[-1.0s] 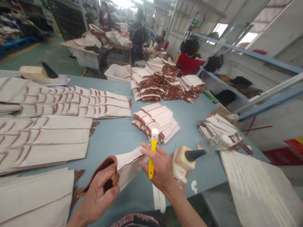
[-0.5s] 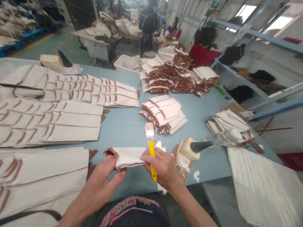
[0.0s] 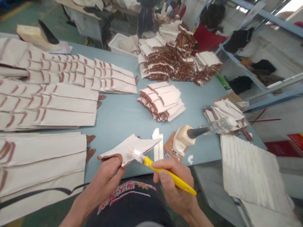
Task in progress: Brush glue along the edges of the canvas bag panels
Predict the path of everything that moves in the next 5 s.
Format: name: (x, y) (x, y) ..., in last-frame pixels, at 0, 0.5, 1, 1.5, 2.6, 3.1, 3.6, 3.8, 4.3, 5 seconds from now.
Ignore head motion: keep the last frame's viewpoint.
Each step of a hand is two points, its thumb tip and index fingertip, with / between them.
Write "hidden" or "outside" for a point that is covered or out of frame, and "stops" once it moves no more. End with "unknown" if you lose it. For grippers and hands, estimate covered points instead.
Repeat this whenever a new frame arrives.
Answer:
yellow-handled glue brush: (159, 170) (146, 194) (145, 180) (161, 145) (161, 152) (147, 156) (148, 152) (143, 157) (132, 167) (137, 172)
brown-trimmed canvas bag panel: (129, 150) (131, 152) (130, 147) (128, 146) (133, 147) (131, 160) (131, 159) (131, 157) (136, 151) (132, 150)
left hand: (122, 162)/(122, 174) (123, 166)/(121, 180) (120, 162)/(119, 176) (122, 159)/(124, 170) (126, 150)/(128, 151) (130, 161)/(129, 159) (129, 162)/(128, 153) (127, 162)/(127, 150) (128, 155)/(125, 147) (124, 159)/(125, 156)
right hand: (162, 171)/(152, 169) (148, 197)/(137, 198) (146, 175)/(138, 183) (161, 132)/(158, 145) (166, 139)/(158, 151) (151, 148)/(143, 153) (147, 152)/(140, 158) (147, 166)/(139, 165) (130, 172)/(125, 173) (142, 178)/(133, 168)

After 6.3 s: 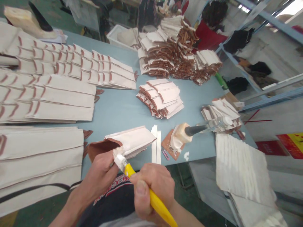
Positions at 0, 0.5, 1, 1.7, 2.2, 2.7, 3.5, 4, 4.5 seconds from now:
yellow-handled glue brush: (138, 183) (154, 166) (155, 168) (167, 152) (166, 157) (165, 161) (160, 130) (163, 128) (150, 182)
brown-trimmed canvas bag panel: (124, 144) (123, 144) (119, 143) (129, 152) (136, 161) (136, 164) (135, 148) (134, 155) (118, 160)
left hand: (126, 157)/(123, 168) (120, 155)/(123, 162) (119, 155)/(125, 156) (127, 151)/(131, 150) (131, 163)/(133, 156) (131, 156)/(129, 155) (126, 149)/(132, 148) (126, 158)/(130, 164) (123, 164)/(128, 164)
right hand: (139, 180)/(130, 183) (161, 154)/(149, 166) (157, 161)/(146, 167) (176, 144)/(163, 153) unknown

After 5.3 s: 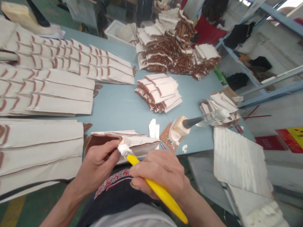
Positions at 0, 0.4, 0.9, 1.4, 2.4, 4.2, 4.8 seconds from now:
yellow-handled glue brush: (144, 175) (161, 155) (152, 158) (163, 146) (161, 127) (148, 130) (138, 120)
brown-trimmed canvas bag panel: (122, 145) (125, 139) (122, 136) (125, 138) (140, 145) (129, 142) (122, 135)
left hand: (120, 148)/(127, 151) (114, 144)/(120, 140) (117, 144)/(123, 140) (124, 136)/(125, 135) (134, 135)/(134, 133) (123, 133)/(122, 134) (122, 126)/(124, 129)
right hand: (128, 181)/(128, 174) (167, 144)/(158, 154) (159, 149)/(148, 157) (171, 137)/(160, 149) (157, 123)/(152, 130) (138, 133)/(137, 134) (134, 119)/(131, 120)

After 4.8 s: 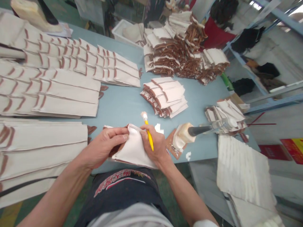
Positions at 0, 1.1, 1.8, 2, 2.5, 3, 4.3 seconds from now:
yellow-handled glue brush: (148, 131) (165, 131) (149, 154) (142, 162) (158, 146) (155, 161) (160, 156)
brown-trimmed canvas bag panel: (132, 147) (137, 148) (127, 136) (126, 136) (125, 134) (129, 131) (130, 135)
right hand: (144, 130)/(140, 129) (178, 126)/(165, 130) (156, 158)/(142, 158) (143, 171)/(132, 166) (161, 146)/(149, 149) (158, 161)/(146, 166) (161, 151)/(151, 159)

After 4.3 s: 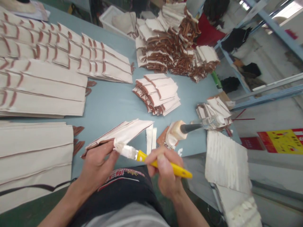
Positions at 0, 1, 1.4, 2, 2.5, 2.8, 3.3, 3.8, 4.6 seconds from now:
yellow-handled glue brush: (151, 160) (146, 145) (140, 156) (139, 160) (138, 159) (133, 160) (137, 143) (161, 150) (156, 157)
brown-trimmed canvas bag panel: (118, 137) (131, 155) (143, 155) (133, 160) (133, 158) (135, 158) (130, 152) (135, 160) (132, 163)
left hand: (116, 147)/(122, 152) (135, 155)/(134, 154) (136, 160)/(133, 156) (131, 163)/(129, 154) (131, 158)/(133, 153) (128, 155)/(133, 151) (128, 153)/(131, 143) (127, 160)/(133, 148) (127, 160)/(132, 150)
right hand: (152, 155)/(141, 164) (158, 137)/(151, 143) (145, 158)/(135, 156) (138, 166)/(131, 167) (141, 164)/(131, 167) (137, 164)/(123, 161) (144, 152)/(132, 149) (161, 147)/(147, 151) (150, 149)/(145, 158)

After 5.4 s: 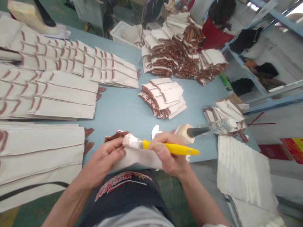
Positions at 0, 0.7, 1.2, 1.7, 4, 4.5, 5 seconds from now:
yellow-handled glue brush: (158, 146) (156, 131) (136, 144) (140, 151) (162, 133) (175, 139) (189, 147)
brown-trimmed canvas bag panel: (134, 153) (127, 132) (117, 137) (120, 147) (127, 70) stops
brown-trimmed canvas bag panel: (167, 91) (167, 91) (167, 91) (167, 91) (166, 81) (177, 69) (166, 86)
left hand: (129, 149)/(134, 142) (119, 128)/(127, 134) (108, 154)/(107, 151) (106, 142)/(111, 142) (155, 80)/(151, 81) (171, 65)/(169, 67) (153, 90)/(146, 92)
right hand: (151, 142)/(145, 148) (151, 127)/(145, 123) (130, 144)/(128, 145) (134, 154)/(131, 152) unknown

